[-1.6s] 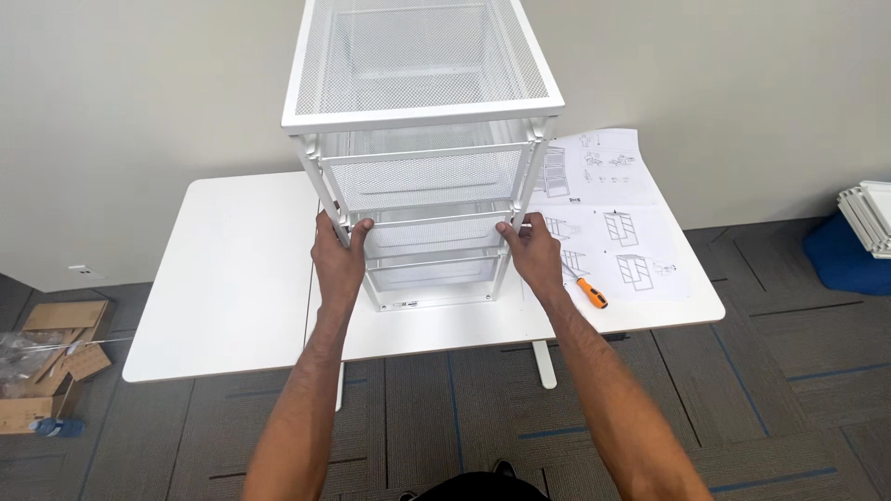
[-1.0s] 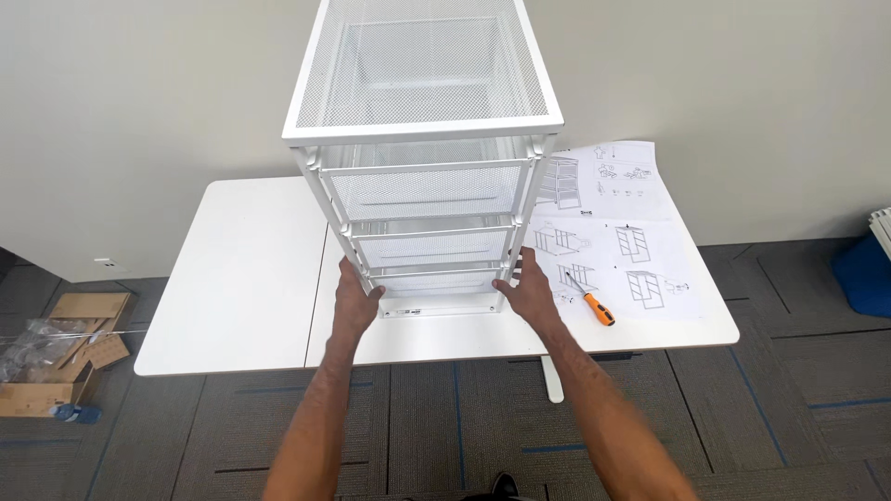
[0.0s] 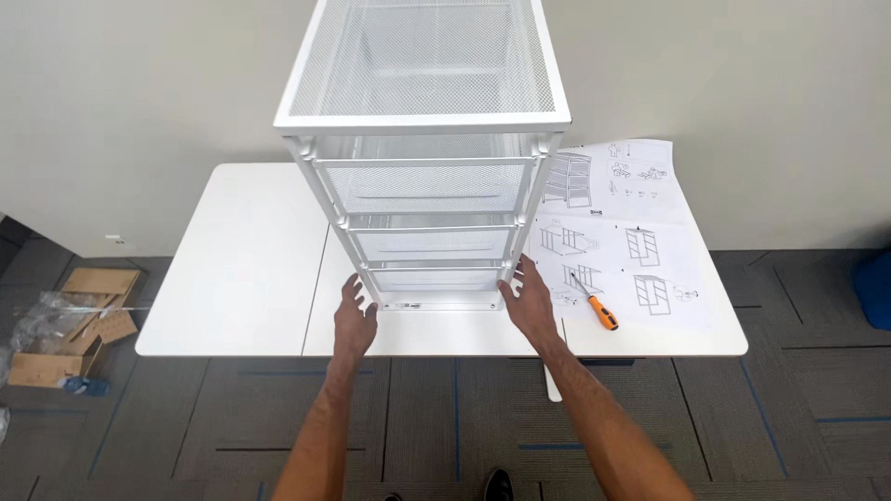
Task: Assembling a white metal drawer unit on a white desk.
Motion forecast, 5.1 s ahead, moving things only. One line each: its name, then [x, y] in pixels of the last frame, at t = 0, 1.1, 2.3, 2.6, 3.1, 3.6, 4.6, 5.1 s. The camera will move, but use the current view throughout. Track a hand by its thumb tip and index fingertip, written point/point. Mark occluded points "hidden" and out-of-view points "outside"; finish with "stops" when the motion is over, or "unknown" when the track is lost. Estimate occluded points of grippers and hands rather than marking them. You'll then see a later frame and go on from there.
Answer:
white mesh drawer: [429, 128] [429, 128] [432, 135] [433, 139] [430, 206] [444, 263] [594, 428] [669, 237]
left hand: [375, 306]/[354, 274] [395, 447]/[414, 404] [368, 227]/[329, 188] [372, 234]/[331, 186] [276, 239]/[304, 231] [310, 252]/[360, 246] [497, 368]/[521, 358] [626, 266]/[598, 229]
right hand: [499, 280]/[518, 255] [367, 477]/[366, 421] [511, 219]/[535, 184] [506, 222]/[533, 184] [580, 228]/[570, 213] [587, 239]/[546, 232] [694, 469]/[696, 441] [769, 265]/[756, 280]

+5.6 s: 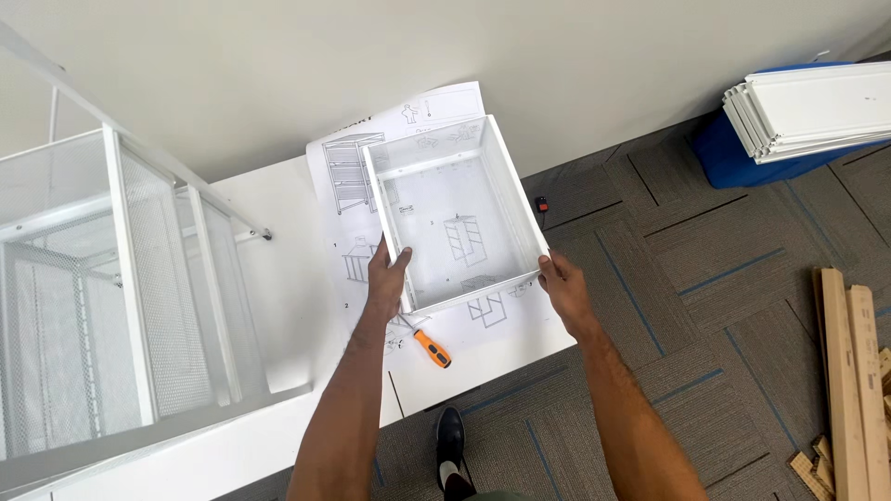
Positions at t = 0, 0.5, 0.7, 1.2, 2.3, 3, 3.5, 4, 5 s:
white mesh drawer: [452, 216] [478, 189] stops
white mesh drawer: [91, 299] [91, 299] [91, 299] [115, 315] [95, 405] outside outside outside outside
left hand: [410, 243]/[386, 224] [304, 378]/[315, 364] [152, 490]/[173, 475] outside outside outside outside outside outside
right hand: [541, 253]/[540, 246] [432, 323]/[430, 309] [313, 415]/[305, 400] [186, 476]/[208, 420] outside/[204, 415] outside outside outside outside

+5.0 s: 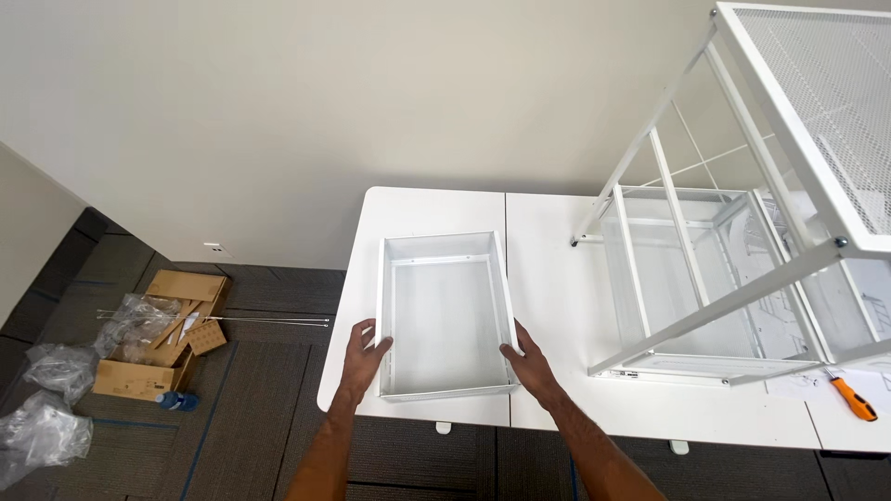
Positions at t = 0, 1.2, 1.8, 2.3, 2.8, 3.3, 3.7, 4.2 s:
white mesh drawer: [696, 285] [699, 284] [706, 308] [730, 347] [707, 410] outside outside [467, 354]
left hand: [387, 338]/[373, 319] [624, 384]/[611, 350] [612, 390]/[611, 375] [686, 402]/[629, 369] [613, 457]/[575, 411] outside outside [399, 417]/[370, 363]
right hand: [499, 342]/[507, 315] [777, 402]/[786, 369] [826, 404]/[806, 385] [852, 403]/[814, 376] [880, 451]/[813, 411] outside/[784, 481] outside/[689, 479] [555, 401]/[562, 355]

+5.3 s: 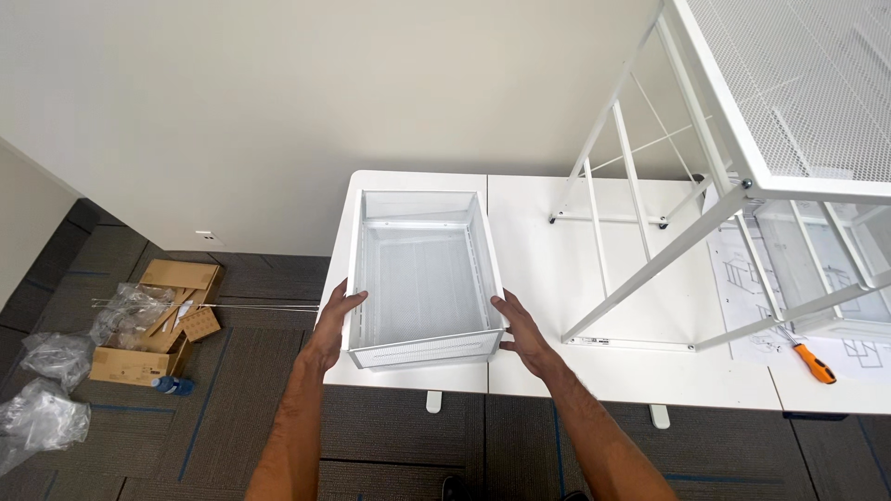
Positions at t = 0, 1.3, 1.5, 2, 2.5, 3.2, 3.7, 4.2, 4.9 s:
white metal drawer unit frame with mesh top: [724, 188] [724, 188] [724, 188] [749, 187] [749, 189] [700, 182] [762, 198] [717, 189] [668, 187]
white mesh drawer: [422, 278] [441, 270] stops
orange-handled screwdriver: [807, 358] [807, 358] [807, 358] [807, 358] [807, 358] [807, 358] [807, 358] [807, 358] [782, 348]
left hand: [368, 288]/[351, 276] [442, 296]/[427, 285] [614, 285]/[583, 241] [672, 296]/[657, 273] [690, 291]/[685, 273] [553, 187]/[548, 173] [624, 268]/[609, 249] [622, 276]/[603, 255] [614, 285]/[599, 266]
right hand: [494, 295]/[499, 293] [778, 333]/[785, 318] [829, 309]/[855, 293] [826, 272]/[831, 260] [761, 308]/[760, 278] [712, 342]/[705, 328] [811, 318]/[810, 311] [859, 348]/[853, 337] [785, 361]/[787, 349]

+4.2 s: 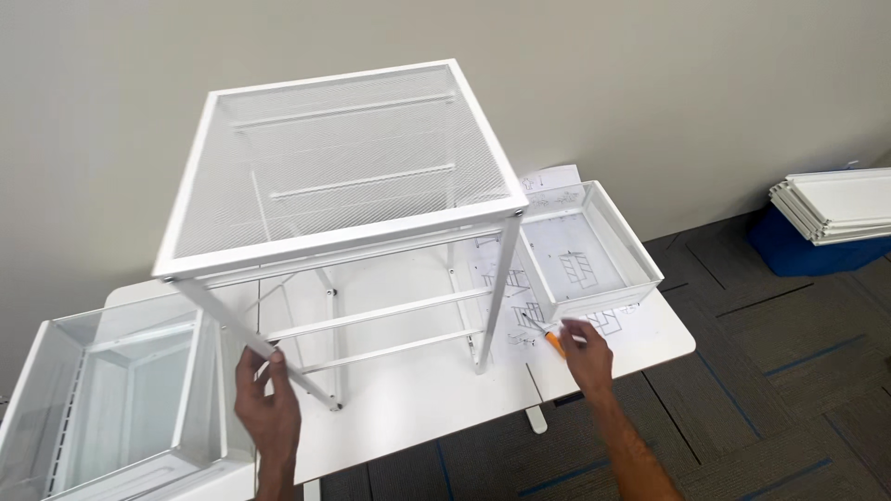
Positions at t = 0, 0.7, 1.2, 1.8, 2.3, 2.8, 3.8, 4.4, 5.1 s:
white metal drawer unit frame with mesh top: [355, 244] [332, 248] [362, 242] [362, 259] [360, 261] [354, 254] stops
orange-handled screwdriver: [551, 338] [550, 341] [563, 355] [583, 322] [575, 293] [557, 281] [568, 294] [574, 286] [578, 279]
left hand: [274, 356]/[260, 339] [276, 365]/[250, 354] [289, 362]/[249, 344] [441, 311]/[422, 269] [473, 227]/[474, 234] [463, 212]/[478, 243] [483, 219]/[480, 232] [490, 214]/[476, 224] [490, 216]/[479, 230]
right hand: [559, 334]/[559, 324] [556, 352]/[557, 339] [560, 364]/[565, 349] [574, 337]/[585, 302] [569, 307]/[577, 277] [550, 299]/[564, 266] [564, 310]/[582, 284] [580, 313]/[582, 282] [586, 313]/[587, 280]

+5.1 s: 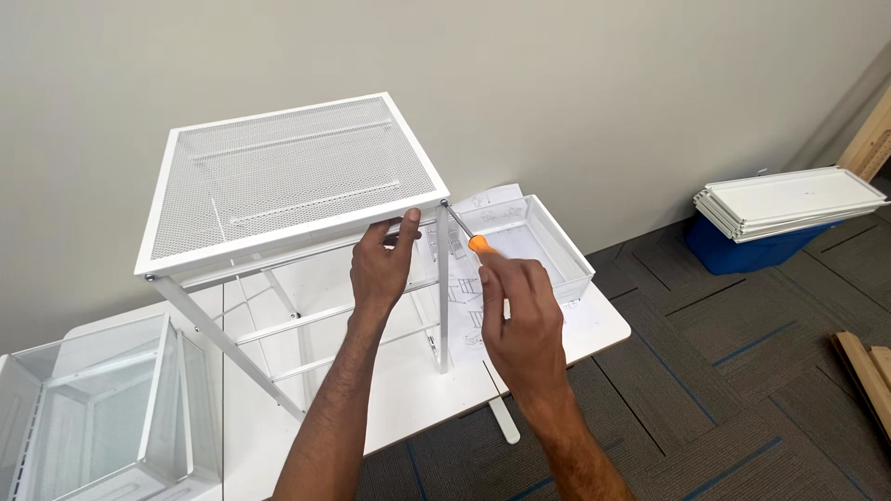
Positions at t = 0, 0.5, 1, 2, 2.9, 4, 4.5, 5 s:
right hand: [487, 273]/[485, 246] [484, 284]/[485, 256] [489, 284]/[490, 253] [495, 278]/[505, 241] [499, 302]/[499, 261] [489, 295]/[500, 254] [490, 288]/[498, 249] [488, 297]/[480, 270]

